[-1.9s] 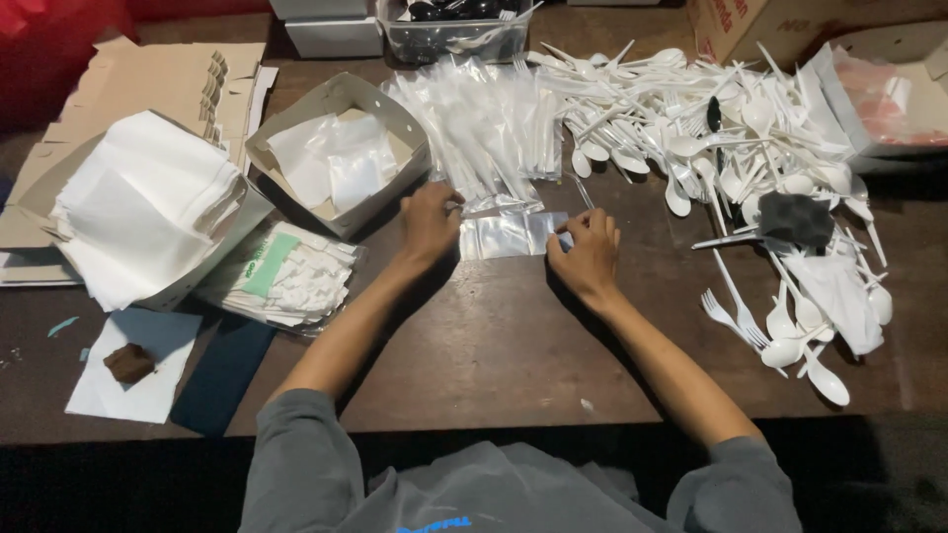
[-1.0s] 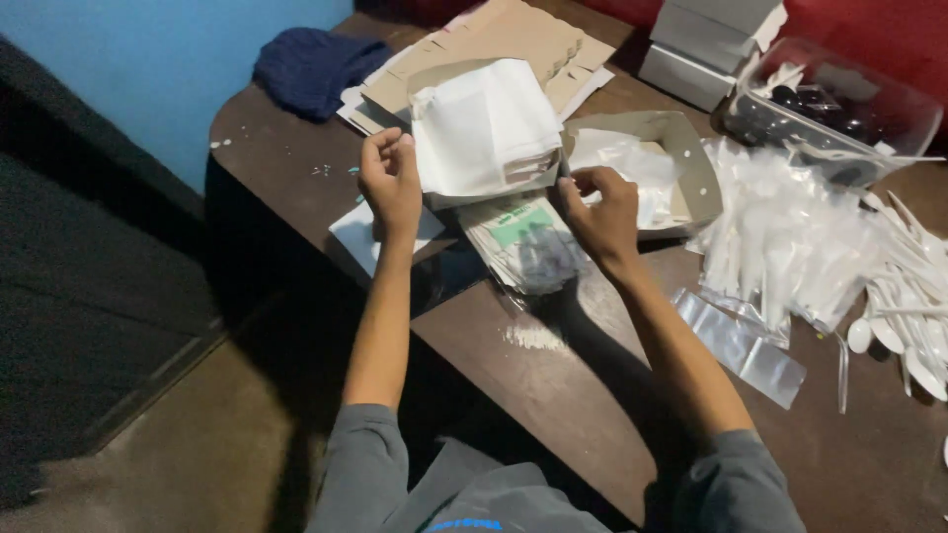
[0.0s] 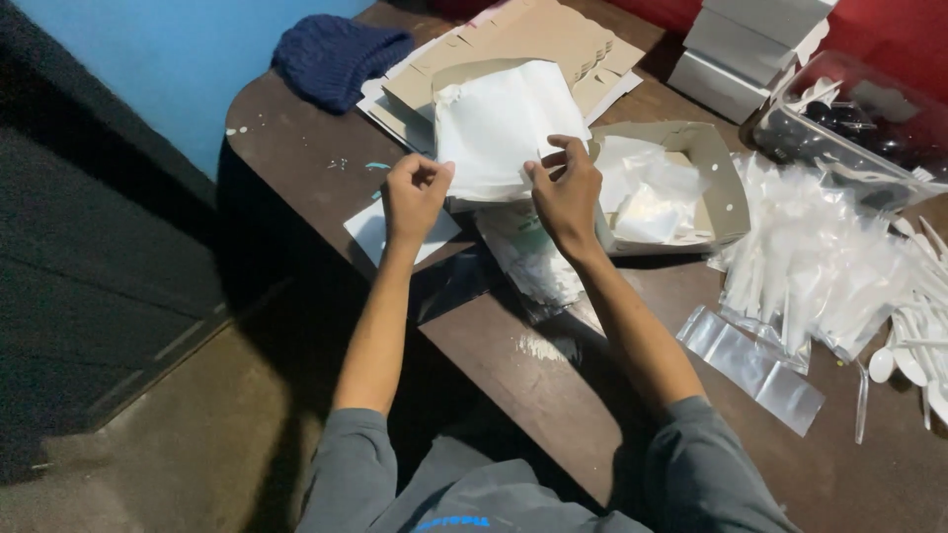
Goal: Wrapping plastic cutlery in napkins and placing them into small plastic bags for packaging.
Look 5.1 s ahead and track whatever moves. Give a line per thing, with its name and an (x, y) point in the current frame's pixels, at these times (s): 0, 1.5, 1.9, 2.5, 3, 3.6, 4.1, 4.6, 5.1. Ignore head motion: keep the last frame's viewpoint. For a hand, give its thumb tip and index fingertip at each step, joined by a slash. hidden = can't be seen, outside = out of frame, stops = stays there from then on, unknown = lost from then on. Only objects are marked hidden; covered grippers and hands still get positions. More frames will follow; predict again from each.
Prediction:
white paper napkin: (498, 136) (721, 230) (784, 408) (732, 438) (743, 454) (737, 444) stops
white plastic spoon: outside outside outside outside outside outside outside (838, 461) (777, 467)
left hand: (450, 165)/(442, 173) (717, 203)/(721, 172) (795, 380)/(822, 355) (771, 421)/(781, 408) (802, 467)/(795, 450) outside outside (813, 393)/(815, 378) (759, 404)/(754, 392)
right hand: (532, 162)/(552, 137) (814, 211)/(880, 190) (883, 410)/outside (808, 452)/(819, 450) (894, 477)/(894, 479) outside outside (839, 514)/(849, 511) (758, 491)/(766, 490)

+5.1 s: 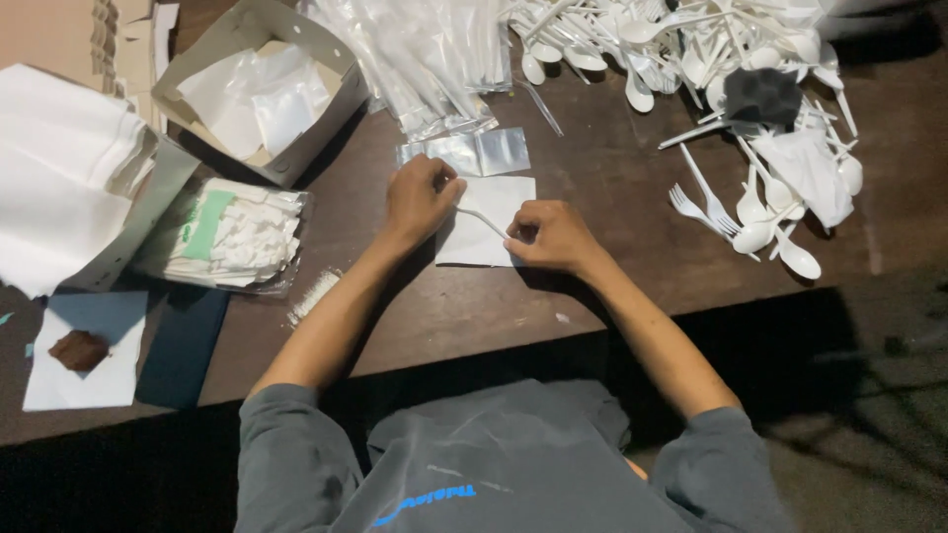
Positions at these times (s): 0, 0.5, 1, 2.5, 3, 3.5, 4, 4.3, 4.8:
white paper napkin: (486, 221) (486, 221) (486, 221) (486, 221) (486, 221) (499, 223) (503, 226) (504, 230) (485, 241)
white plastic spoon: (476, 216) (523, 206) (523, 206) (476, 224) (477, 223) (495, 226) (495, 226) (495, 226) hidden
white plastic fork: (702, 218) (702, 218) (710, 216) (482, 221) (483, 222) (500, 227) (500, 227) (500, 227) hidden
left hand: (461, 181)/(453, 176) (517, 149)/(515, 146) (696, 202)/(682, 187) (459, 186)/(456, 181) (459, 188)/(458, 178) (467, 194)/(458, 172) (471, 188)/(469, 178) (471, 197)/(469, 188) (475, 197)/(470, 187)
right hand: (506, 239)/(511, 233) (628, 181)/(630, 176) (731, 232)/(729, 221) (501, 232)/(503, 230) (504, 223)/(510, 225) (521, 199)/(543, 179) (516, 197)/(528, 175) (523, 194)/(525, 167) (487, 231)/(485, 231)

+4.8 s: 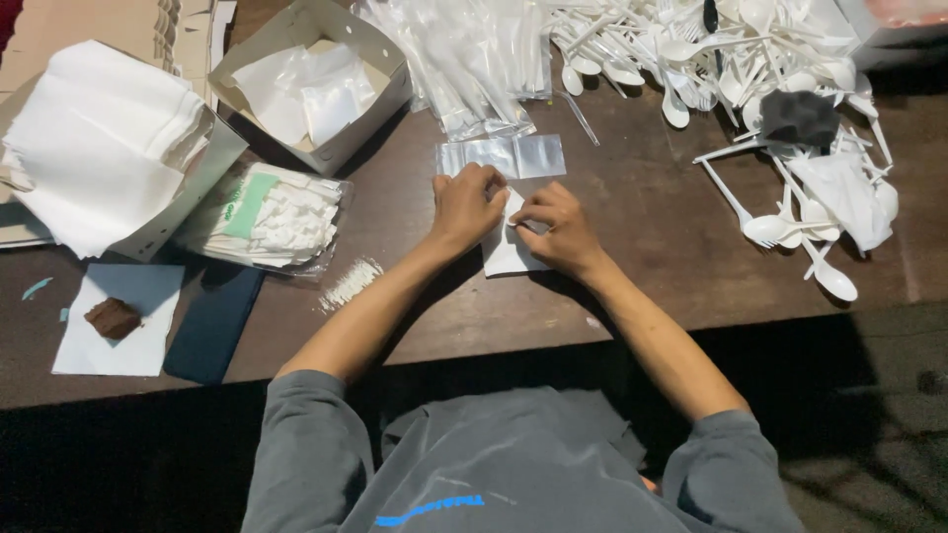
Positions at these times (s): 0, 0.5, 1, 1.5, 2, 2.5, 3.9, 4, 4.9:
white paper napkin: (511, 240) (509, 239) (508, 235) (521, 237) (519, 236) (503, 220) (498, 211) (496, 212) (508, 197)
left hand: (506, 193)/(502, 184) (512, 197)/(513, 183) (512, 220)/(518, 204) (515, 218)/(517, 202) (513, 216)/(511, 199) (490, 205)/(487, 184) (507, 190)/(507, 183) stops
right hand: (516, 226)/(516, 225) (510, 232)/(513, 230) (511, 234)/(518, 234) (528, 220)/(532, 209) (525, 216)/(529, 207) (504, 201)/(506, 189) (525, 188)/(509, 182) (521, 188)/(507, 184) (520, 181)/(523, 176)

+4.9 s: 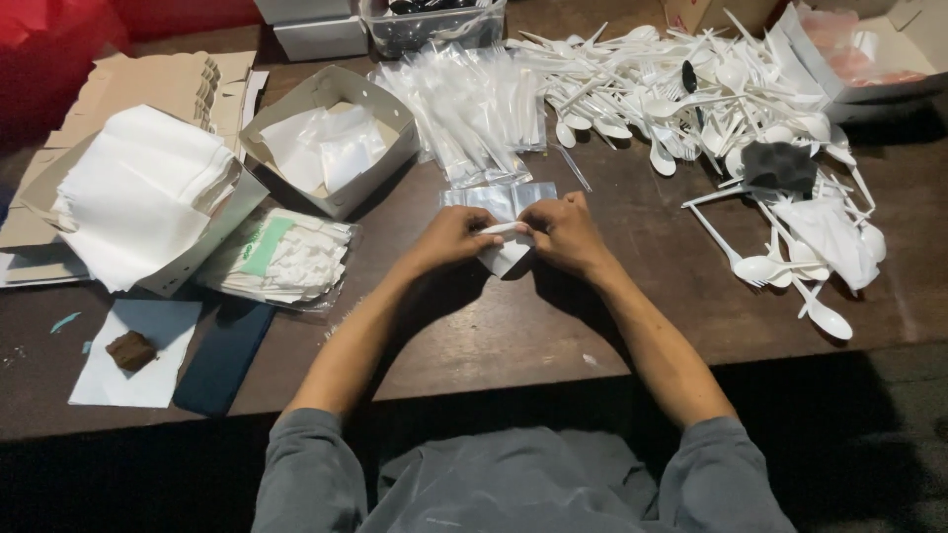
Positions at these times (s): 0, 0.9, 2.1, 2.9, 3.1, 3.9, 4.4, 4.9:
small clear plastic bag: (499, 198) (499, 198) (499, 198) (499, 198) (501, 197) (483, 178) (456, 205) (471, 206)
left hand: (503, 241)/(500, 230) (499, 232)/(502, 234) (511, 249)/(509, 230) (522, 201)/(521, 195) (535, 201)/(535, 195) (501, 183)/(492, 137) (470, 167)/(470, 163) (483, 191)/(486, 170)
right hand: (515, 229)/(518, 225) (518, 228)/(515, 225) (526, 249)/(526, 248) (561, 205)/(547, 202) (576, 202)/(559, 200) (503, 172)/(507, 181) (477, 164)/(486, 178) (509, 160)/(497, 166)

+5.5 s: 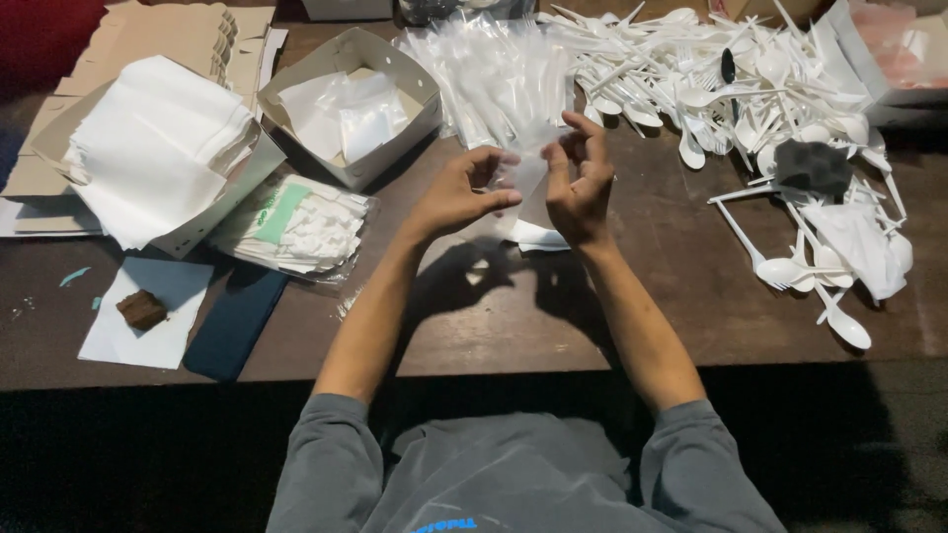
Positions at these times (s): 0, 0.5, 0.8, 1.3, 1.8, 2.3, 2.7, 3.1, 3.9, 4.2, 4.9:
small clear plastic bag: (526, 181) (524, 177) (525, 187) (479, 222) (472, 208) (473, 209) (472, 212) (467, 207) (479, 210) (477, 217) (499, 213)
white paper napkin: (536, 235) (536, 235) (536, 235) (536, 235) (547, 235) (530, 234) (521, 235) (542, 199) (592, 68) (579, 82) (529, 123)
left hand: (523, 198)/(518, 164) (518, 205)/(509, 182) (504, 219)/(502, 205) (508, 183)/(505, 171) (496, 187)/(491, 158) (500, 190)/(496, 157) (499, 192)/(497, 162) (496, 181)/(494, 160) (504, 184)/(503, 163) (505, 183)/(504, 160) (516, 182)/(509, 141)
right hand: (555, 142)/(566, 114) (547, 144)/(554, 140) (572, 134)/(576, 138) (504, 171)/(514, 174) (542, 224)/(547, 212) (536, 249)/(543, 233) (522, 235)/(534, 227) (540, 200)/(541, 180) (608, 50)/(624, 43) (593, 61)/(606, 62) (546, 112)/(548, 99)

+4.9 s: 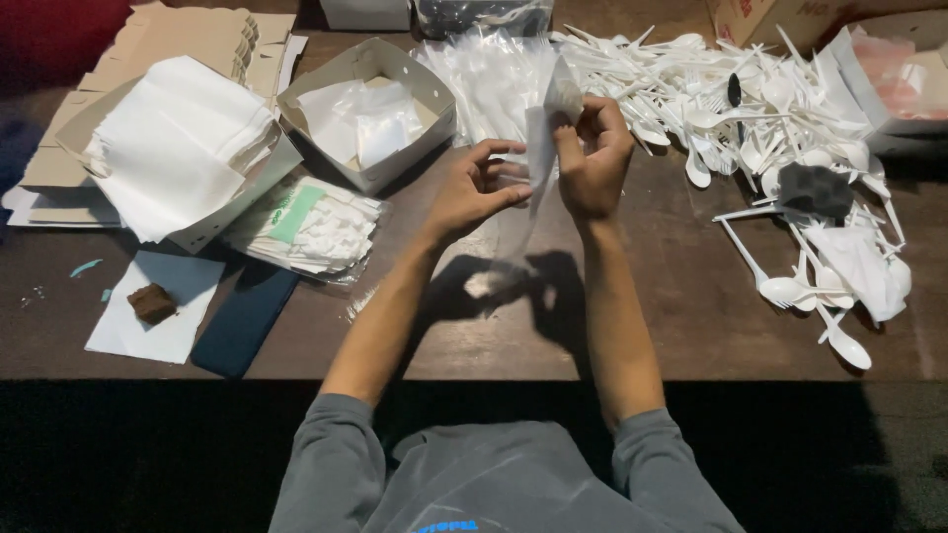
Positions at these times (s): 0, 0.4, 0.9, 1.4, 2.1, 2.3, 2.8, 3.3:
small clear plastic bag: (517, 222) (514, 227) (516, 223) (512, 222) (518, 221) (518, 201) (529, 143) (532, 139)
white paper napkin: (547, 136) (531, 148) (529, 182) (517, 210) (518, 214) (518, 191) (529, 143) (532, 139)
left hand: (531, 192)/(526, 153) (532, 193)/(521, 150) (537, 199)/(530, 147) (530, 194)/(526, 148) (523, 179)/(512, 134) (518, 162)/(502, 117) (522, 100)/(520, 84) (549, 119)/(541, 85)
right hand: (565, 127)/(567, 114) (543, 141)/(549, 119) (540, 150)/(544, 143) (527, 172)/(537, 166) (525, 164)/(536, 135) (521, 175)/(535, 135) (527, 180)/(547, 140) (537, 158)/(532, 160)

